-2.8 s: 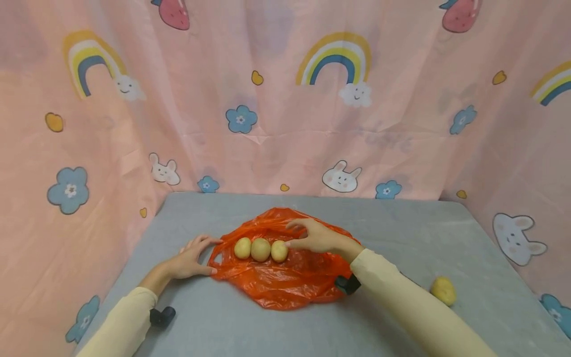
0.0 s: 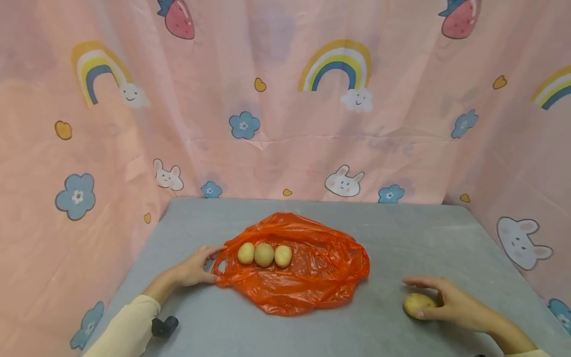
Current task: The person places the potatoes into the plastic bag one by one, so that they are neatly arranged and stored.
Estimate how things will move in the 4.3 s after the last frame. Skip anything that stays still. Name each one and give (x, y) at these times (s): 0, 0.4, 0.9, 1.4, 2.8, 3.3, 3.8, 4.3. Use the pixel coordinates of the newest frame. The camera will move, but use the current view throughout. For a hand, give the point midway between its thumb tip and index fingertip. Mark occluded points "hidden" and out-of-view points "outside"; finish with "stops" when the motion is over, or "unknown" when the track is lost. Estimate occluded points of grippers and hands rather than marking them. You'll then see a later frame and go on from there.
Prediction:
oval yellow potato: (419, 306) (420, 306) (415, 293) (414, 271) (364, 251) (340, 257) (319, 257) (308, 260)
right hand: (414, 294) (418, 301) (413, 287) (410, 257) (365, 247) (339, 253) (321, 254) (311, 258)

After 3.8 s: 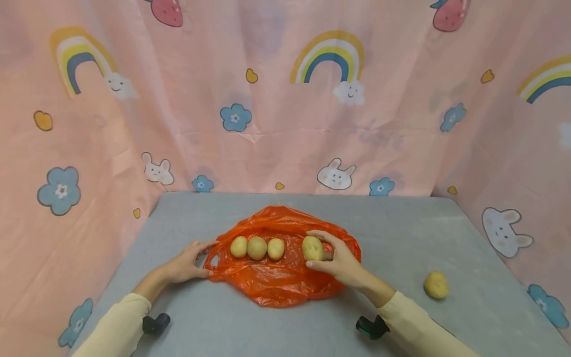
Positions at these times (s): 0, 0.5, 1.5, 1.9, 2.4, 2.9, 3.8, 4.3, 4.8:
oval yellow potato: (312, 250) (301, 253) (294, 250) stops
right hand: (314, 247) (304, 251) (298, 247) (298, 247) (298, 246) (297, 246) (300, 239) (306, 236) (321, 236)

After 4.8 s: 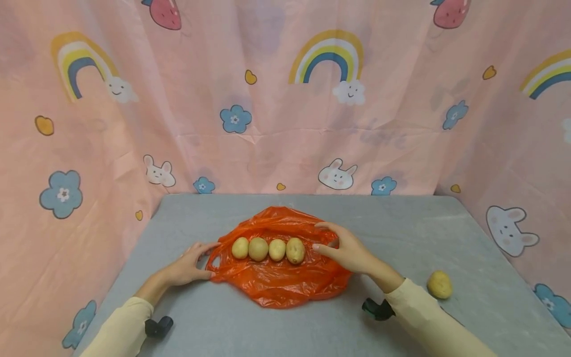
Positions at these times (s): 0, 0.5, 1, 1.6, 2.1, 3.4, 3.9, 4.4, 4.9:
rounded yellow potato: (440, 285) (440, 285) (440, 285) (440, 285) (440, 285) (440, 285) (437, 278) (421, 270) (405, 261)
right hand: (322, 236) (345, 242) (373, 246) (407, 249) (433, 256) (442, 282) (438, 275) (423, 268) (406, 258)

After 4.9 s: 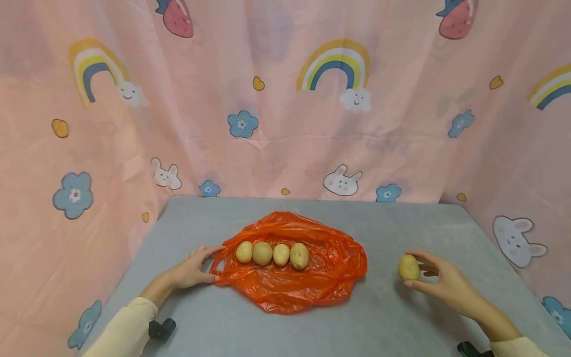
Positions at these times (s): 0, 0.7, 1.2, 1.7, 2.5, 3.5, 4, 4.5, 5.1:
rounded yellow potato: (410, 269) (388, 261) (370, 255) (346, 253) (324, 253) (322, 254) (320, 255) stops
right hand: (411, 266) (389, 257) (373, 253) (350, 250) (328, 251) (327, 252) (325, 253) stops

